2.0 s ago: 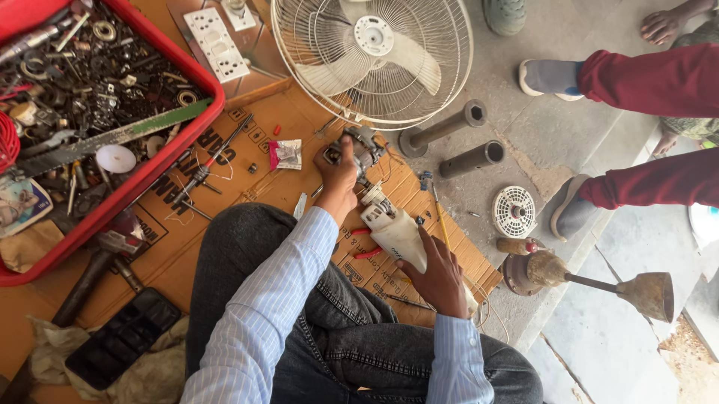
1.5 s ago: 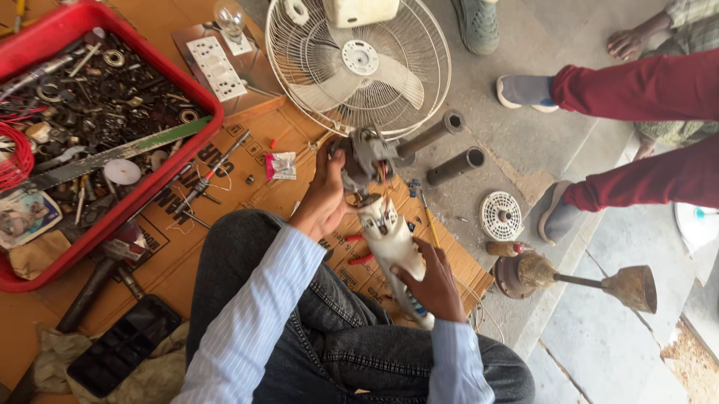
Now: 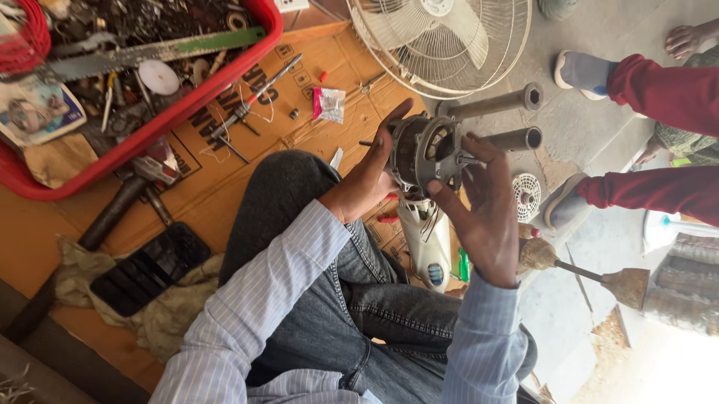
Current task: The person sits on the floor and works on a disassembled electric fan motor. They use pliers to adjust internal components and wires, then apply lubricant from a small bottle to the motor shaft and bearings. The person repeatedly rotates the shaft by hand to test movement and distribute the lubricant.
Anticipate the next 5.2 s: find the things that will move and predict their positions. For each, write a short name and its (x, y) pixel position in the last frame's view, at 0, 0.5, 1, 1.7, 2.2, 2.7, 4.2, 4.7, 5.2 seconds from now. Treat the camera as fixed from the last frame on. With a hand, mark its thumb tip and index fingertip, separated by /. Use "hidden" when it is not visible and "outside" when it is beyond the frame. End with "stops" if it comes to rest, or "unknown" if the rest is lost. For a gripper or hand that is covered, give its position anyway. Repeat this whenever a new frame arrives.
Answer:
left hand: (377, 134)/(409, 105) (392, 135)/(414, 108) (388, 128)/(408, 104) (389, 132)/(405, 108) (395, 133)/(405, 110) (384, 127)/(409, 108) (393, 130)/(413, 106) (403, 140)/(415, 107) (408, 141)/(419, 110)
right hand: (430, 187)/(465, 145) (453, 194)/(488, 142) (422, 207)/(470, 187) (447, 214)/(454, 205) (488, 197)/(502, 167) (444, 212)/(495, 143) (402, 190)/(494, 136) (458, 194)/(521, 159) (430, 168)/(509, 129)

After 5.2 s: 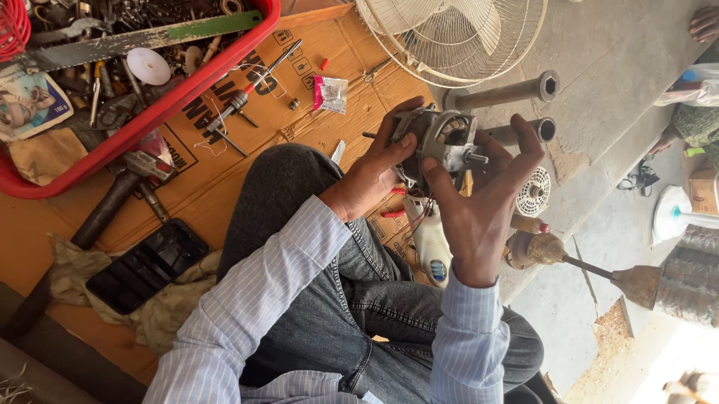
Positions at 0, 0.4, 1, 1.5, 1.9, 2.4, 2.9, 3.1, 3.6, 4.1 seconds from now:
left hand: (409, 134)/(421, 100) (410, 137)/(422, 103) (404, 145)/(427, 130) (409, 131)/(432, 118) (407, 131)/(426, 122) (410, 140)/(419, 118) (411, 137)/(421, 114) (410, 136)/(424, 116) (411, 142)/(426, 122) (412, 141)/(420, 123)
right hand: (432, 163)/(517, 123) (436, 164)/(519, 123) (436, 181)/(481, 134) (444, 172)/(463, 145) (443, 165)/(458, 141) (460, 180)/(477, 149) (458, 194)/(515, 155) (410, 188)/(504, 131) (418, 161)/(514, 117) (418, 164)/(504, 135)

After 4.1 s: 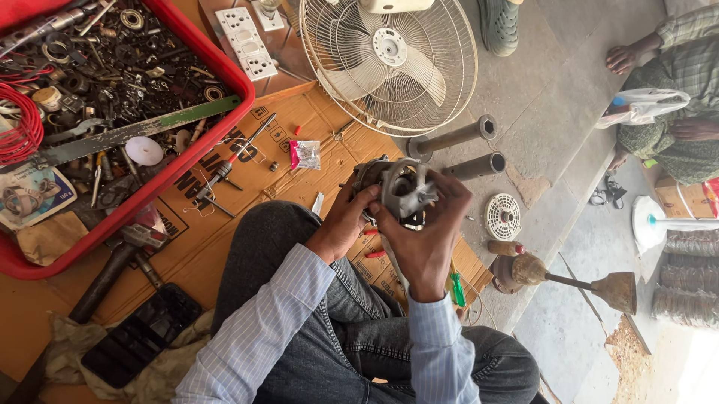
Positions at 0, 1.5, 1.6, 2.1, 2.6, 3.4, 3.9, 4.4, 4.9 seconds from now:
left hand: (374, 188)/(380, 172) (373, 188)/(382, 172) (373, 190)/(382, 174) (371, 188)/(381, 176) (368, 183)/(377, 172) (368, 186)/(376, 171) (379, 199)/(381, 172) (383, 200)/(388, 175) (378, 192)/(384, 167)
right hand: (377, 208)/(441, 174) (377, 210)/(437, 179) (378, 209)/(438, 182) (380, 214)/(435, 176) (400, 256)/(416, 244) (432, 231)/(439, 227) (387, 245)/(452, 171) (453, 198)/(429, 175) (448, 201)/(443, 150)

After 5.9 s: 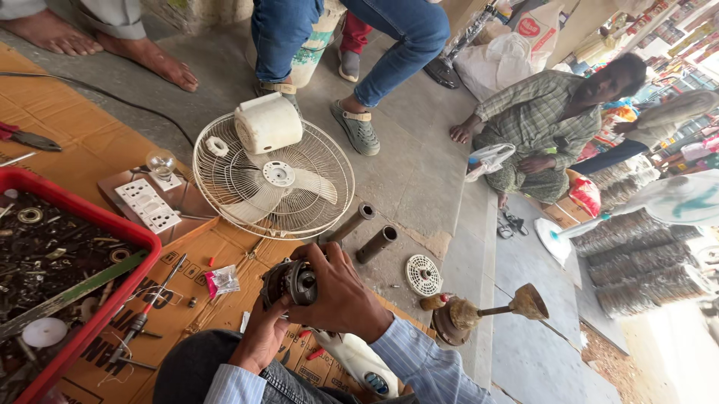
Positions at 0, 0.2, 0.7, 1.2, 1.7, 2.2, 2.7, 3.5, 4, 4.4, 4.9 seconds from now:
electric fan motor: (282, 282) (285, 281) (290, 287) (287, 282) (289, 284) (293, 287) (294, 291) stops
grey metal motor end cover: (301, 284) (306, 283) (377, 270) (323, 372) (327, 313) (326, 288) (318, 290) (317, 293) (300, 303) (299, 297) (304, 296)
left hand: (288, 290)/(289, 268) (291, 292)/(294, 271) (287, 296)/(291, 276) (285, 291)/(289, 274) (289, 295)/(291, 275) (292, 304)/(296, 276) (293, 306)/(295, 275) (257, 288)/(299, 274) (262, 289)/(303, 276) stops
right hand: (292, 316)/(301, 255) (297, 314)/(306, 248) (341, 300)/(365, 229) (291, 388)/(339, 358) (292, 323)/(345, 300) (303, 325)/(330, 255) (296, 334)/(314, 257) (299, 333)/(311, 262) (289, 345)/(285, 270) (288, 333)/(296, 257) (307, 330)/(306, 264)

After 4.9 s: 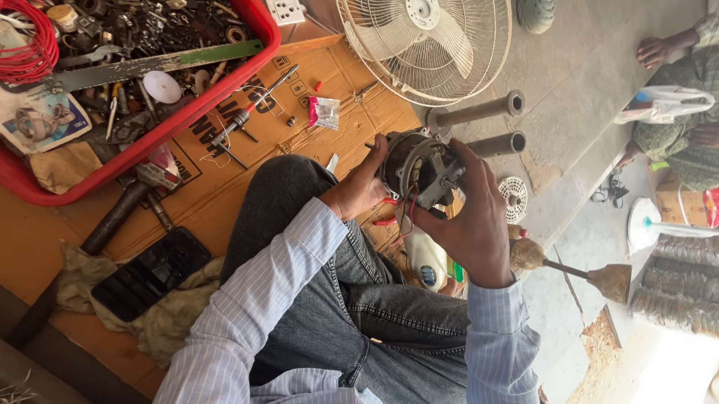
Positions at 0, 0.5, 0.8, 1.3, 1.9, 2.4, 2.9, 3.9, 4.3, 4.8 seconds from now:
electric fan motor: (407, 164) (411, 168) (410, 171) (408, 168) (412, 171) (416, 174) (419, 172) (431, 174) stops
grey metal motor end cover: (431, 174) (437, 178) (436, 184) (434, 179) (435, 186) (434, 189) (437, 190) (460, 180) stops
left hand: (377, 140)/(420, 147) (382, 143)/(421, 148) (378, 144)/(420, 145) (378, 142)/(419, 146) (381, 151)/(423, 153) (386, 151)/(426, 149) (395, 160)/(425, 143) (401, 173)/(427, 134) (398, 159)/(427, 130) (402, 162)/(430, 140)
right hand: (414, 209)/(455, 140) (407, 215)/(457, 143) (406, 217)/(456, 141) (405, 208)/(457, 149) (401, 214)/(463, 157) (396, 229)/(479, 150) (404, 235)/(484, 177) (440, 220)/(496, 163) (427, 214)/(467, 146) (432, 197)/(475, 166)

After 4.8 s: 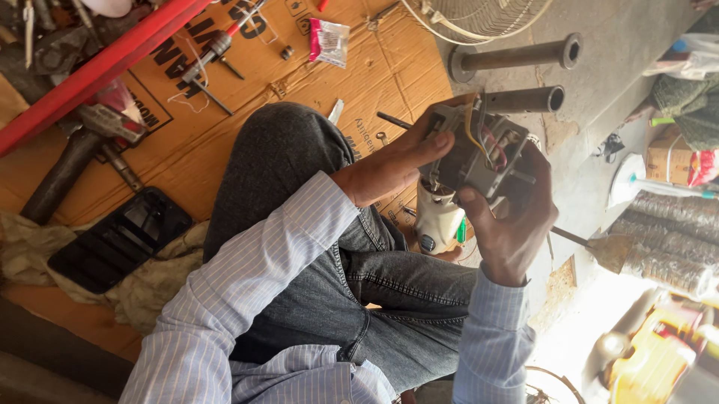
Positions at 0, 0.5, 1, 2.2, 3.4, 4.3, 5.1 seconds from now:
electric fan motor: (467, 148) (466, 150) (463, 152) (487, 158) (587, 237) (618, 309) (614, 237)
grey metal motor end cover: (498, 164) (492, 168) (488, 168) (508, 192) (601, 282) (597, 337) (580, 267)
left hand: (440, 135)/(469, 100) (447, 139)/(484, 101) (440, 134)/(475, 108) (455, 178)/(457, 128) (553, 317)/(589, 179) (582, 372)/(635, 263) (567, 303)/(626, 191)
right hand: (467, 181)/(519, 142) (439, 206)/(521, 126) (425, 205)/(524, 127) (460, 199)/(595, 199) (567, 292)/(645, 294) (578, 343)/(634, 332) (517, 211)/(536, 195)

